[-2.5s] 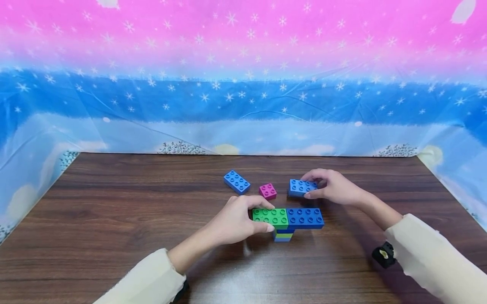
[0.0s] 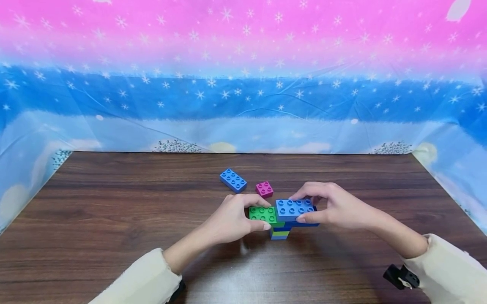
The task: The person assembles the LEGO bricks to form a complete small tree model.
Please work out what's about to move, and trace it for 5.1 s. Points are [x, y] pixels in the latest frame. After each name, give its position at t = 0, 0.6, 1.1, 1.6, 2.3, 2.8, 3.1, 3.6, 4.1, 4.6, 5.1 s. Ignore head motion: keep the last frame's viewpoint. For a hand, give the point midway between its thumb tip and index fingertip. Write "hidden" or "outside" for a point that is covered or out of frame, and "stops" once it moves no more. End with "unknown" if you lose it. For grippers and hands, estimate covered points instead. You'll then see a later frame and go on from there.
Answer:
pale blue 2x2 LEGO brick: hidden hidden hidden hidden [237, 204] [237, 204] [237, 204] [236, 204] [234, 201] [240, 193] [256, 203]
left hand: [266, 214] [266, 215] [266, 215] [265, 214] [251, 206] [233, 199] [233, 199] [233, 202] [231, 199] [236, 192] [251, 203]

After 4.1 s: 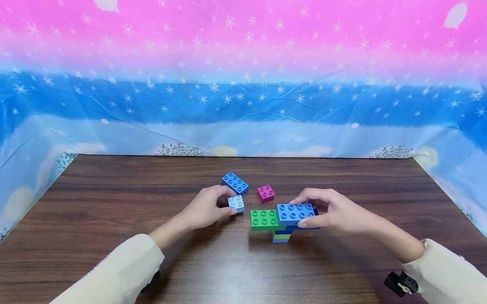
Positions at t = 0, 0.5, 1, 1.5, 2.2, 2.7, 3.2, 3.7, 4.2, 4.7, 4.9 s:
pale blue 2x2 LEGO brick: [236, 203] [241, 196] [257, 205] [267, 213] stops
left hand: [232, 201] [238, 194] [253, 205] [262, 212] stops

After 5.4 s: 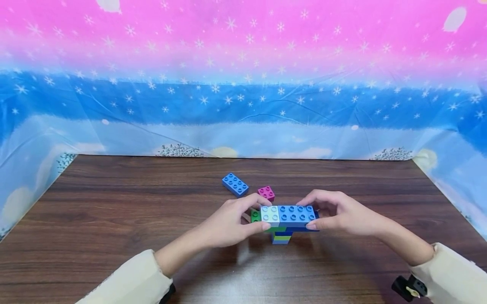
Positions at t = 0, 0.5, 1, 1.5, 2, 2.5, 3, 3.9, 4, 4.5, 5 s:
blue 2x4 LEGO brick: [235, 184] [235, 184] [235, 184] [235, 184] [236, 185] [234, 188] [234, 182] [285, 204] [288, 205] [291, 207] [292, 207]
left hand: [265, 212] [256, 204] [242, 188] [228, 178] [231, 179] [224, 187] [225, 183] [270, 202] [273, 203] [277, 205] [277, 205]

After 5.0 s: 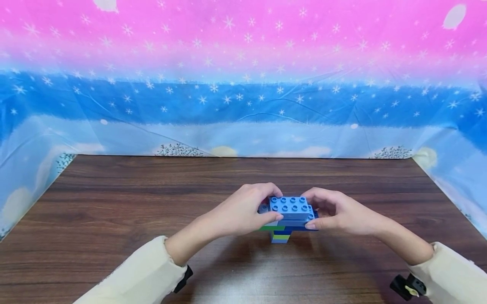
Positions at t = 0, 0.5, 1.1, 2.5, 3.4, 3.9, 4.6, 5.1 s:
pale blue 2x2 LEGO brick: [270, 223] [270, 223] [270, 223] [270, 223] [266, 210] [268, 217] stops
left hand: [276, 204] [276, 205] [276, 205] [272, 205] [277, 206] [268, 195] [255, 183] [260, 188]
right hand: [295, 211] [295, 208] [296, 200] [295, 202] [298, 203] stops

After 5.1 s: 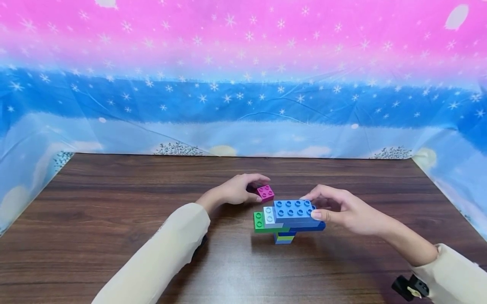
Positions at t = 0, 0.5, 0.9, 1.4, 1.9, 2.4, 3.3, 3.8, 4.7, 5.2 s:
pale blue 2x2 LEGO brick: [269, 217] [270, 217] [269, 217] [269, 217] [269, 217] [271, 222] [275, 224] stops
blue 2x4 LEGO brick: [293, 210] [293, 210] [293, 210] [293, 210] [293, 210] [297, 212] [299, 217] stops
pink 2x2 LEGO brick: [265, 193] [261, 192] [246, 188] [247, 174] [263, 181] [290, 200] [300, 204] stops
left hand: [260, 187] [258, 189] [244, 185] [246, 174] [260, 181] [285, 197] [288, 200] stops

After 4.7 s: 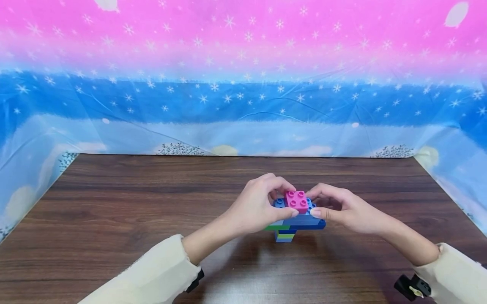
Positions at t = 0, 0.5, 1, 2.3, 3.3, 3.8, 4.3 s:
LEGO tree base with striped trunk and green and dark blue branches: [287, 230] [287, 230] [287, 230] [287, 230] [287, 229] [280, 216] [270, 212]
blue 2x4 LEGO brick: [302, 222] [302, 222] [302, 222] [302, 223] [302, 222] [290, 201] [277, 194]
pale blue 2x2 LEGO brick: [277, 223] [277, 223] [270, 209] [269, 210] [270, 214] [264, 198] [255, 193]
blue 2x4 LEGO brick: [298, 216] [299, 216] [298, 217] [296, 217] [293, 215] [283, 190] [269, 185]
pink 2x2 LEGO brick: [297, 201] [296, 201] [296, 201] [296, 202] [296, 202] [283, 177] [269, 177]
left hand: [290, 201] [290, 200] [289, 200] [286, 197] [254, 214] [247, 200] [240, 198]
right hand: [300, 203] [299, 201] [294, 197] [295, 198] [305, 215] [298, 201] [287, 200]

